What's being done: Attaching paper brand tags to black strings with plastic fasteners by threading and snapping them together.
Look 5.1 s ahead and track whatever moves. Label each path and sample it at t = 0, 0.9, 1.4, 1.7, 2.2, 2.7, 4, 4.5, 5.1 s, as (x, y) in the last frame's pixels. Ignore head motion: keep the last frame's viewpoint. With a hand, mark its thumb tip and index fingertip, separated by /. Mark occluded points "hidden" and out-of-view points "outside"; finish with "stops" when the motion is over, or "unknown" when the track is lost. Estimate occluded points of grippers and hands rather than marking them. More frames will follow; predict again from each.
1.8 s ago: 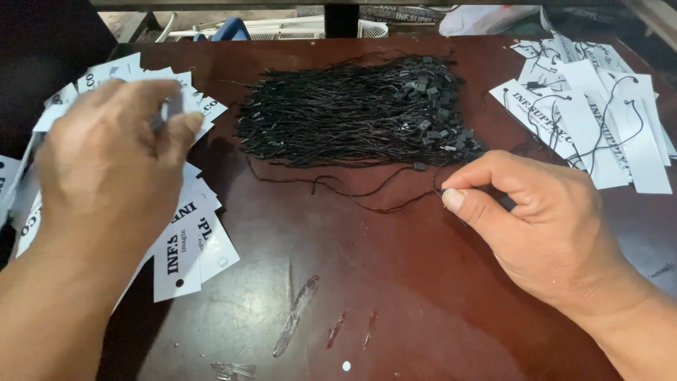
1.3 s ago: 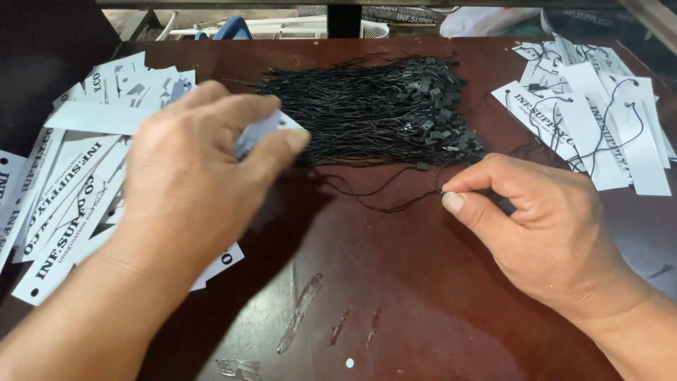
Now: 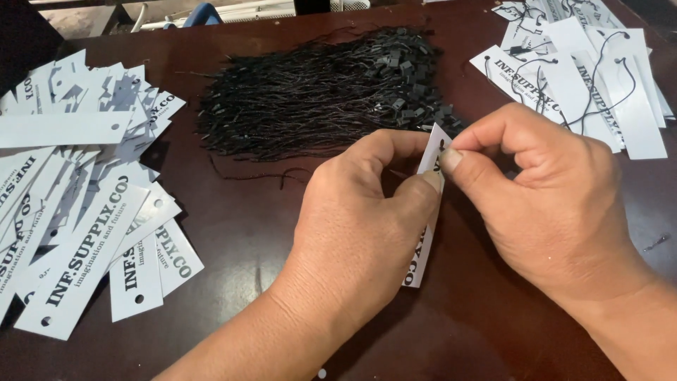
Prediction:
white paper brand tag: (427, 206) (443, 238) (501, 231) (510, 218) (562, 138) (647, 98) (638, 103) stops
black string with plastic fastener: (440, 153) (444, 159) (468, 142) (483, 131) (511, 111) (558, 135) (594, 94) stops
black string with plastic fastener: (347, 201) (347, 201) (347, 201) (347, 201) (347, 201) (347, 201) (347, 201) (407, 179) (413, 176)
left hand: (424, 181)/(447, 158) (439, 165)/(435, 167) (432, 158)/(425, 170) (436, 146)/(418, 155) (409, 153)/(391, 173) (464, 206)/(440, 215) (309, 113)/(310, 131) (379, 161)/(386, 172) (379, 169)/(381, 175)
right hand: (454, 156)/(461, 160) (441, 163)/(441, 164) (456, 164)/(438, 167) (526, 146)/(436, 170) (575, 116)/(590, 73) (650, 100)/(665, 86) (600, 108)/(593, 80) (446, 179)/(427, 171) (473, 172)/(440, 159)

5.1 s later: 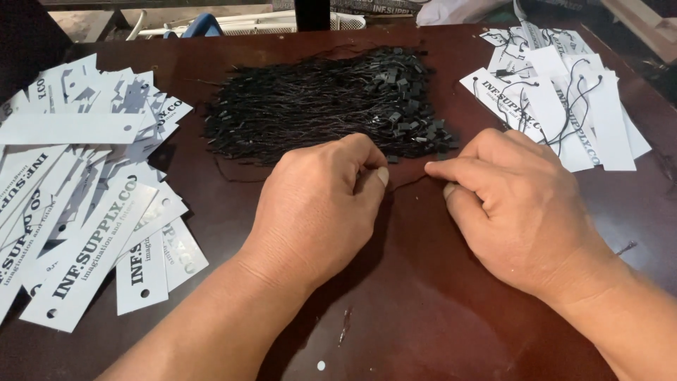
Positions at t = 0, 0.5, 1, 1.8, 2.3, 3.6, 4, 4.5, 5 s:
black string with plastic fastener: (406, 183) (411, 188) (415, 188) (414, 184) (435, 178) (377, 160) (378, 168) (359, 171) (357, 160)
left hand: (376, 175)/(377, 181) (377, 175)/(375, 182) (375, 177)/(374, 187) (385, 182)/(379, 183) (413, 192)/(403, 200) (271, 149)/(285, 147) (337, 158)/(347, 151) (362, 157)/(339, 59) (347, 141)/(354, 131)
right hand: (461, 181)/(431, 168) (453, 179)/(453, 180) (463, 175)/(453, 171) (449, 175)/(462, 180) (468, 169)/(471, 160) (479, 158)/(476, 156) (416, 166)/(414, 146) (353, 177)/(346, 158) (374, 171)/(374, 182)

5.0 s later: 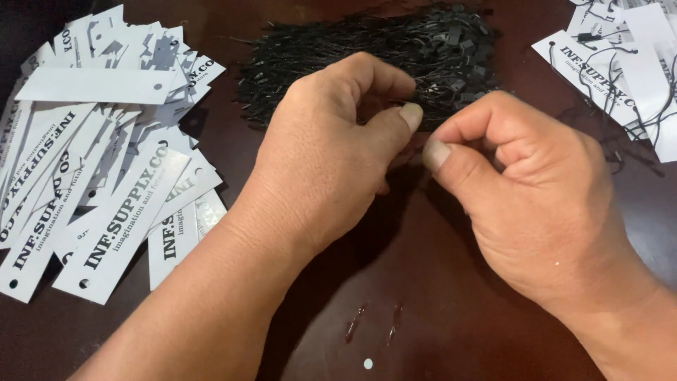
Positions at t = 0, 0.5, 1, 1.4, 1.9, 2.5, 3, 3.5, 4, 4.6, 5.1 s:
white paper brand tag: (95, 86) (95, 86) (95, 86) (127, 92) (120, 29) (374, 128) (436, 143) (424, 187) (460, 241) (466, 240) (450, 242)
black string with plastic fastener: (421, 135) (429, 144) (428, 137) (421, 146) (419, 148) (435, 132) (443, 123) (439, 131) hidden hidden hidden
left hand: (413, 112)/(418, 101) (410, 138)/(406, 168) (314, 77)/(314, 80) (142, 131)/(109, 98) (114, 22)/(103, 72) (340, 142)/(356, 138) (415, 157)/(449, 149) (412, 180)/(446, 140) (424, 155)/(415, 177) (417, 151)/(395, 174) (414, 156)/(408, 173)
right hand: (437, 151)/(436, 163) (426, 155)/(439, 156) (440, 149)/(439, 160) (434, 153)/(432, 165) (432, 155)/(432, 170) (444, 140)/(447, 147) (458, 138)/(456, 147) (451, 144)/(452, 164) (441, 154)/(442, 170) (449, 151)/(427, 172) (432, 153)/(432, 167)

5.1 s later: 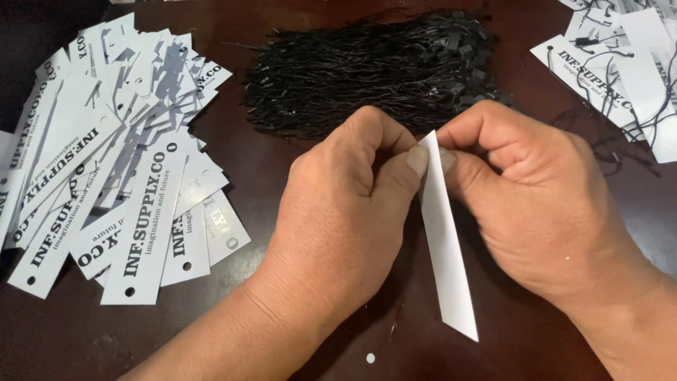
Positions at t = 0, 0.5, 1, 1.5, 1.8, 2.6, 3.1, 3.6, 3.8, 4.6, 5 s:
white paper brand tag: (446, 238) (480, 242) (475, 168) (504, 147) (524, 125) (560, 102) (570, 109) (614, 114) (599, 116) outside outside
black string with plastic fastener: hidden hidden (431, 110) (465, 94) (527, 84) (550, 53) (560, 63) (607, 62) (593, 76) outside outside
left hand: (412, 156)/(406, 173) (408, 148)/(393, 178) (357, 101)/(362, 127) (337, 90)/(322, 104) (385, 119)/(365, 145) (431, 179)/(441, 175) (447, 199)/(462, 191) (473, 220)/(486, 204) (481, 239)/(496, 211) (444, 178)/(456, 162) (408, 176)/(421, 179)
right hand: (430, 154)/(431, 167) (445, 163)/(414, 181) (482, 123)/(472, 123) (533, 92)/(530, 94) (539, 121)/(578, 39) (578, 96)/(598, 70) (579, 116)/(579, 92) (609, 154)/(603, 110) (604, 157)/(600, 110) outside (558, 130)/(543, 104)

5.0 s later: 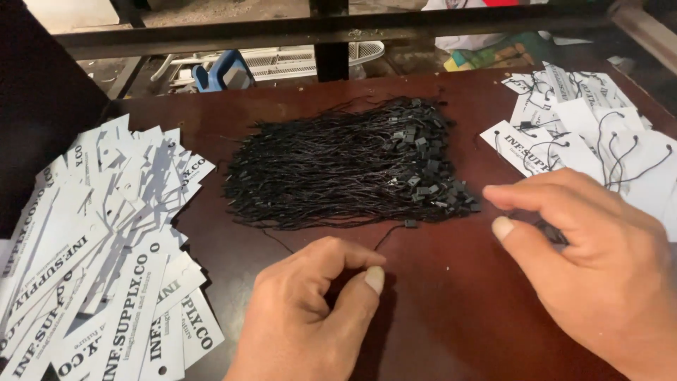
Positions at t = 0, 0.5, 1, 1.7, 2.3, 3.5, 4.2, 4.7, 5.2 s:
black string with plastic fastener: (379, 243) (386, 243) (399, 253) (452, 247) (468, 237) (426, 320) (430, 313) (433, 308) (437, 308)
left hand: (370, 273)/(384, 270) (372, 270)/(377, 269) (376, 274)/(357, 290) (428, 275)/(434, 224) (372, 245)/(374, 247) (408, 281)/(410, 240) (137, 179)/(114, 193) (128, 195)/(95, 185) (111, 193)/(87, 188)
right hand: (507, 218)/(492, 194) (439, 248)/(424, 215) (442, 245)/(435, 243) (467, 241)/(470, 252) (611, 209)/(583, 201) (434, 304)/(437, 316) (443, 301)/(442, 308) (446, 297)/(443, 304) (447, 297)/(444, 307)

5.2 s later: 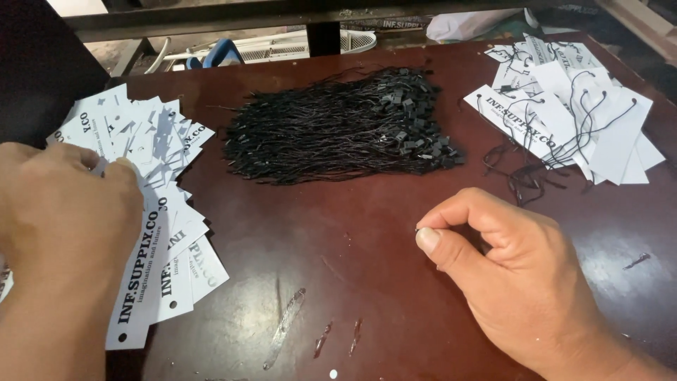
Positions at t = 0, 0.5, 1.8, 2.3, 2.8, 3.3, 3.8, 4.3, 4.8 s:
white paper brand tag: hidden hidden hidden hidden (105, 151) (204, 125) (298, 145) (343, 159) (366, 192)
black string with plastic fastener: (417, 230) (417, 229) (418, 231) (416, 231) (416, 232) (417, 229) (423, 222) (432, 214) (410, 233)
left hand: (117, 161)/(94, 158) (109, 160)/(83, 153) (107, 155)/(84, 139) (104, 175)/(80, 149) (137, 138)/(100, 150) (255, 126)/(206, 88) (314, 163)/(313, 103) (394, 164)/(352, 66) (361, 125)/(312, 168)
right hand: (429, 236)/(427, 246) (432, 234)/(430, 244) (431, 235)/(429, 245) (429, 235)/(427, 245) (430, 238)/(427, 246) (430, 235)/(428, 242) (434, 226)/(432, 236) (440, 219)/(439, 227) (420, 233)/(420, 243)

